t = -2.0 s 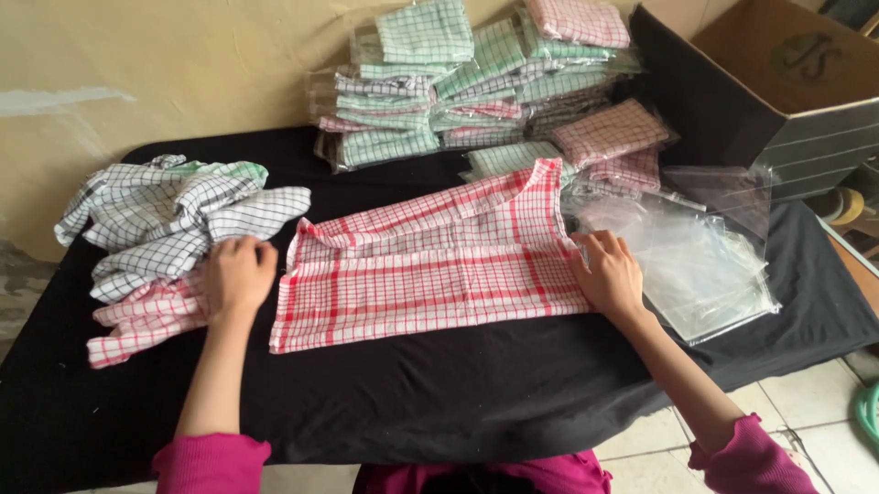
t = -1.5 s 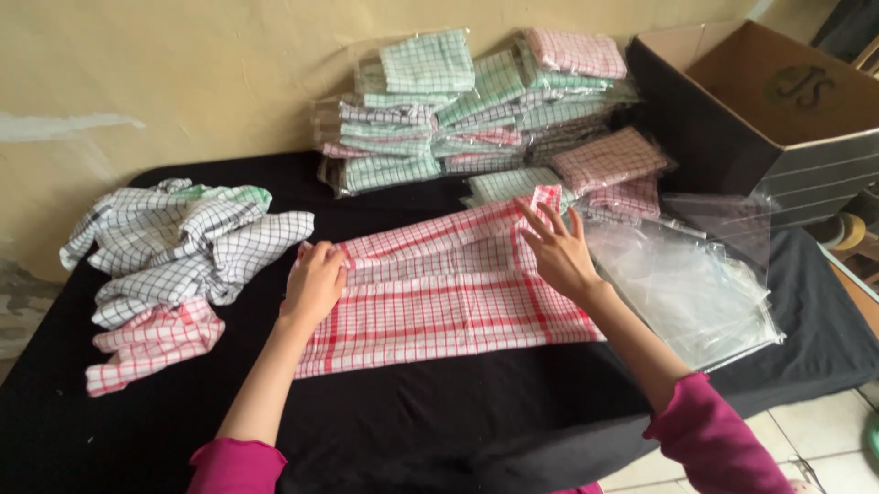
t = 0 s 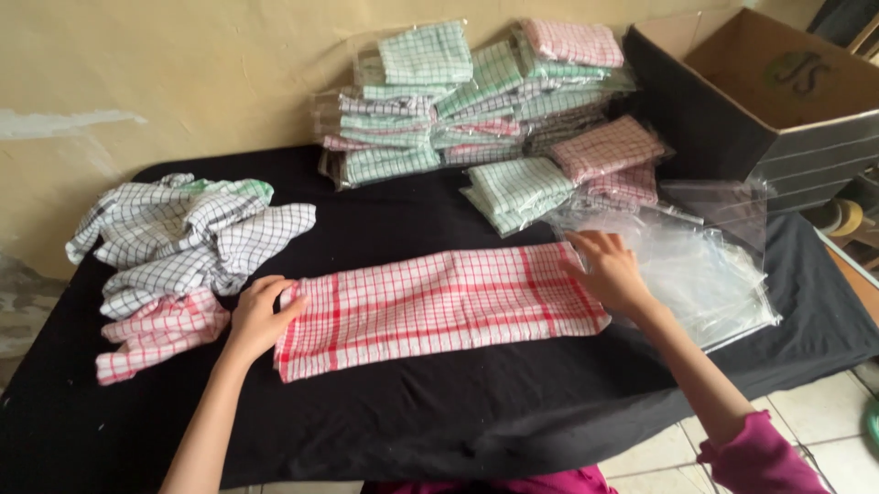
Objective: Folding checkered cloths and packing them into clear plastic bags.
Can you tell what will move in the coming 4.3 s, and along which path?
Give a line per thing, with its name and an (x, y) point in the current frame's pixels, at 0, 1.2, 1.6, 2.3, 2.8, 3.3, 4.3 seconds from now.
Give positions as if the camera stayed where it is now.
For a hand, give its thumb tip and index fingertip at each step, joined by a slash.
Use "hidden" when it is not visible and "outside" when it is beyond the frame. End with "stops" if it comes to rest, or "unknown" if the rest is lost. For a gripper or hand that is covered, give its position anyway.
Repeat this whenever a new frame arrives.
red and white checkered cloth: (439, 305) (422, 267) (404, 271) (406, 276) (400, 272) stops
left hand: (307, 302)/(293, 285) (313, 236)/(309, 243) (315, 236)/(313, 242) (354, 256)/(347, 245) (443, 237)/(429, 239) (469, 254)/(444, 232) (504, 290)/(484, 252)
right hand: (563, 267)/(566, 239) (498, 211)/(492, 202) (461, 234)/(454, 213) (482, 245)/(474, 222) (486, 232)/(483, 227) (499, 224)/(494, 215) (533, 216)/(527, 205)

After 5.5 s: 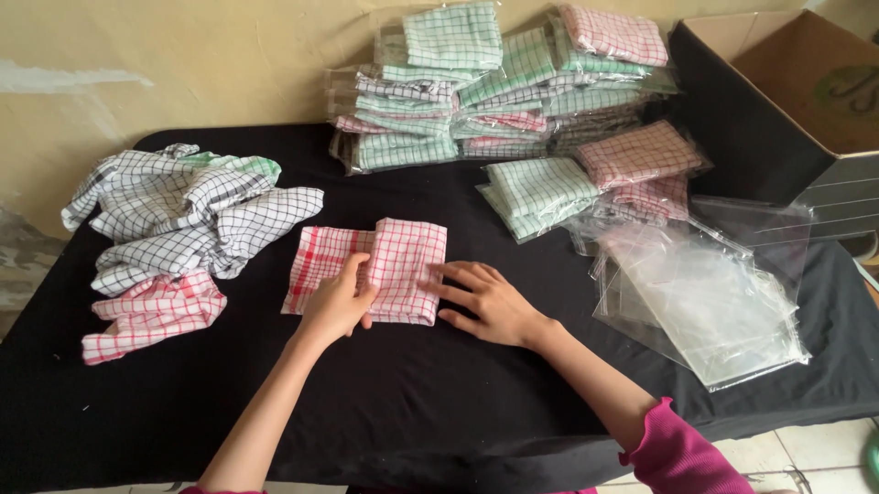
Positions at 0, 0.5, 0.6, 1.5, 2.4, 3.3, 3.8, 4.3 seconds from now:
red and white checkered cloth: (378, 270) (371, 274) (371, 273) (443, 267) (428, 260) (421, 275) stops
left hand: (377, 292)/(370, 262) (304, 254)/(289, 254) (313, 255)/(298, 259) (389, 248)/(378, 234) (411, 261)/(403, 262) (384, 255)/(380, 232) (383, 265)/(377, 252) (380, 263)/(376, 253)
right hand: (440, 312)/(423, 285) (435, 320)/(432, 276) (429, 323)/(425, 274) (490, 266)/(504, 195) (436, 314)/(436, 266) (462, 311)/(430, 288) (489, 298)/(481, 265) (693, 281)/(722, 248)

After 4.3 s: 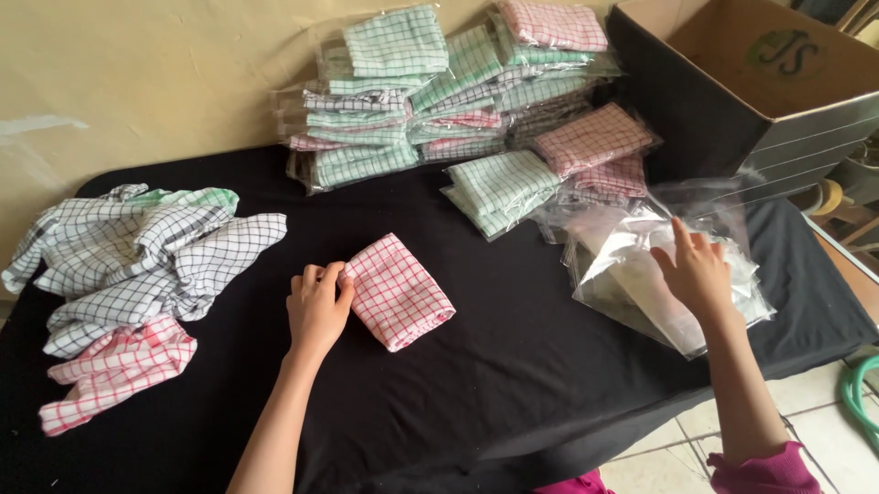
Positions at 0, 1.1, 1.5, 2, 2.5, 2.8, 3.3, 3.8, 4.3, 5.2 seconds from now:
clear plastic bag: (652, 263) (418, 279) (384, 249) (388, 242) (393, 246) (399, 246) (400, 260) (396, 278) (399, 275) (398, 285)
left hand: (348, 283)/(342, 273) (437, 347)/(409, 252) (358, 280)/(365, 262) (349, 266)/(348, 267) (345, 264)/(349, 268) (345, 264)/(348, 268) (356, 268)/(357, 269) (361, 275)/(365, 262) (331, 258)/(342, 262) (314, 253)/(326, 249)
right hand: (654, 255)/(675, 220) (445, 229)/(447, 229) (453, 235)/(447, 233) (450, 236)/(446, 233) (449, 236)/(446, 235) (448, 236)/(468, 208) (444, 243)/(444, 229) (446, 248)/(430, 246) (452, 241)/(433, 235) (447, 250)/(429, 246)

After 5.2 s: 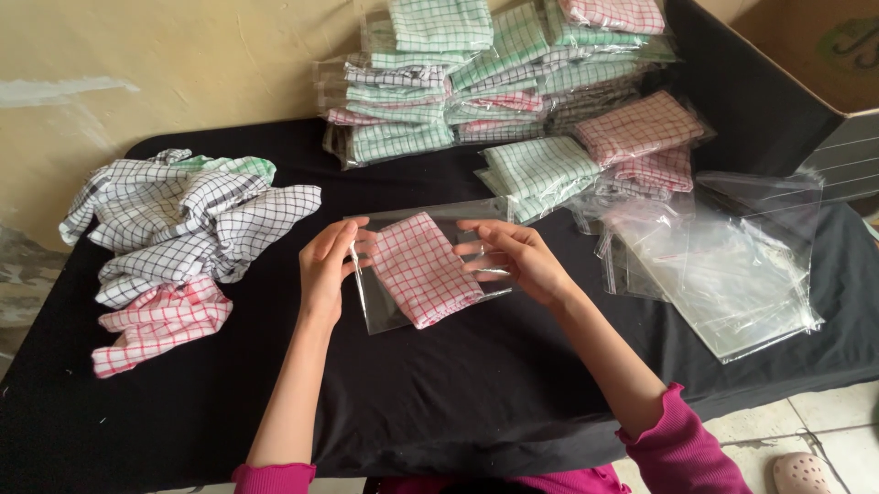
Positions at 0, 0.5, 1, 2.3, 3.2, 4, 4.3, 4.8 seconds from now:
clear plastic bag: (433, 262) (433, 262) (453, 229) (458, 221) (359, 234) (336, 222) (337, 221) (359, 225)
left hand: (353, 223)/(364, 222) (348, 222)/(359, 218) (384, 244)/(394, 241) (377, 238)/(388, 235) (300, 225)/(310, 201) (286, 227)/(291, 195) (301, 237)/(296, 190) (328, 239)/(339, 190)
right hand: (484, 230)/(465, 225) (481, 239)/(461, 228) (499, 216)/(486, 197) (492, 220)/(478, 195) (349, 286)/(328, 253) (423, 257)/(428, 222) (420, 255)/(413, 230) (450, 235)/(456, 200)

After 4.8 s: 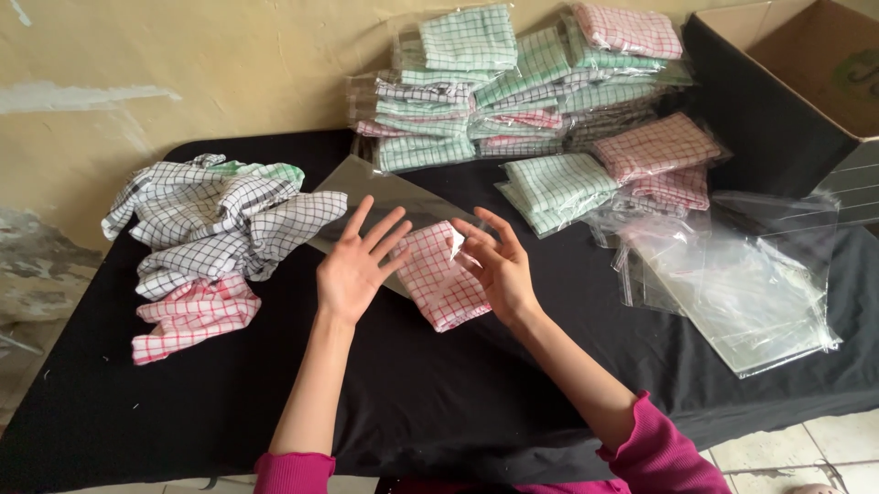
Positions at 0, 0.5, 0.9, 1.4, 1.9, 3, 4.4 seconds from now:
red and white checkered cloth: (439, 276) (439, 276) (436, 275) (492, 266) (497, 260) (469, 260) (472, 254)
clear plastic bag: (385, 231) (379, 234) (372, 231) (371, 234) (374, 237) (385, 234) (402, 237)
left hand: (355, 242)/(366, 197) (360, 230)/(360, 210) (340, 224)/(338, 205) (342, 224)/(337, 205) (344, 227)/(339, 206) (356, 230)/(353, 206) (413, 254)/(395, 218)
right hand: (472, 243)/(477, 210) (478, 240)/(484, 210) (451, 278)/(466, 253) (509, 252)/(514, 218) (483, 279)/(479, 235) (463, 270)/(436, 253) (432, 293)/(434, 248)

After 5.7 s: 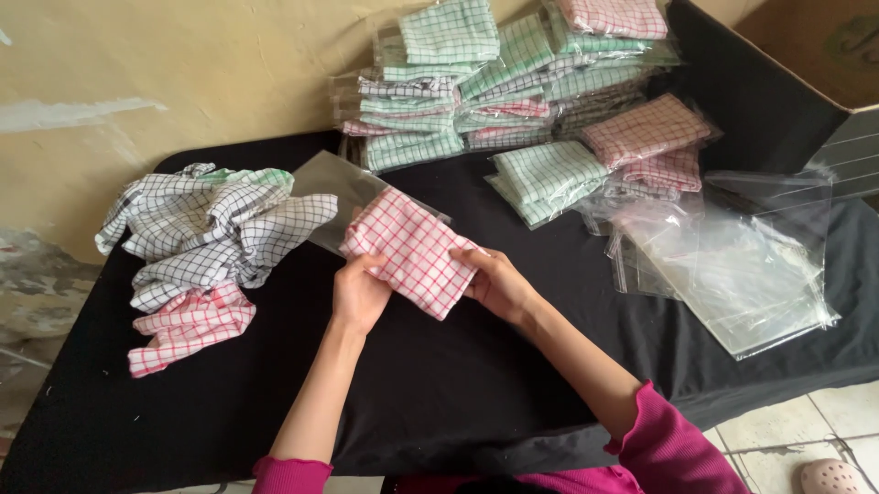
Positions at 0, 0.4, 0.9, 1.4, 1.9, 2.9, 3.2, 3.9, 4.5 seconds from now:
red and white checkered cloth: (412, 252) (421, 241) (401, 243) (394, 241) (400, 230) (406, 236) (406, 237) (398, 236) (412, 258)
clear plastic bag: (368, 213) (389, 220) (377, 230) (374, 227) (397, 230) (405, 237) (406, 238) (407, 242) (419, 268)
left hand: (384, 257)/(382, 222) (378, 246)/(391, 224) (350, 239)/(357, 217) (340, 245)/(341, 219) (372, 250)/(380, 220) (359, 230)/(369, 214) (368, 239)/(374, 219) (374, 246)/(381, 229) (384, 252)/(386, 239)
right hand: (457, 252)/(448, 251) (468, 238)/(453, 238) (453, 256)/(445, 250) (440, 269)/(439, 260) (452, 252)/(449, 258) (457, 247)/(457, 244) (461, 249)/(458, 248) (468, 251)/(456, 246) (458, 261)/(452, 249)

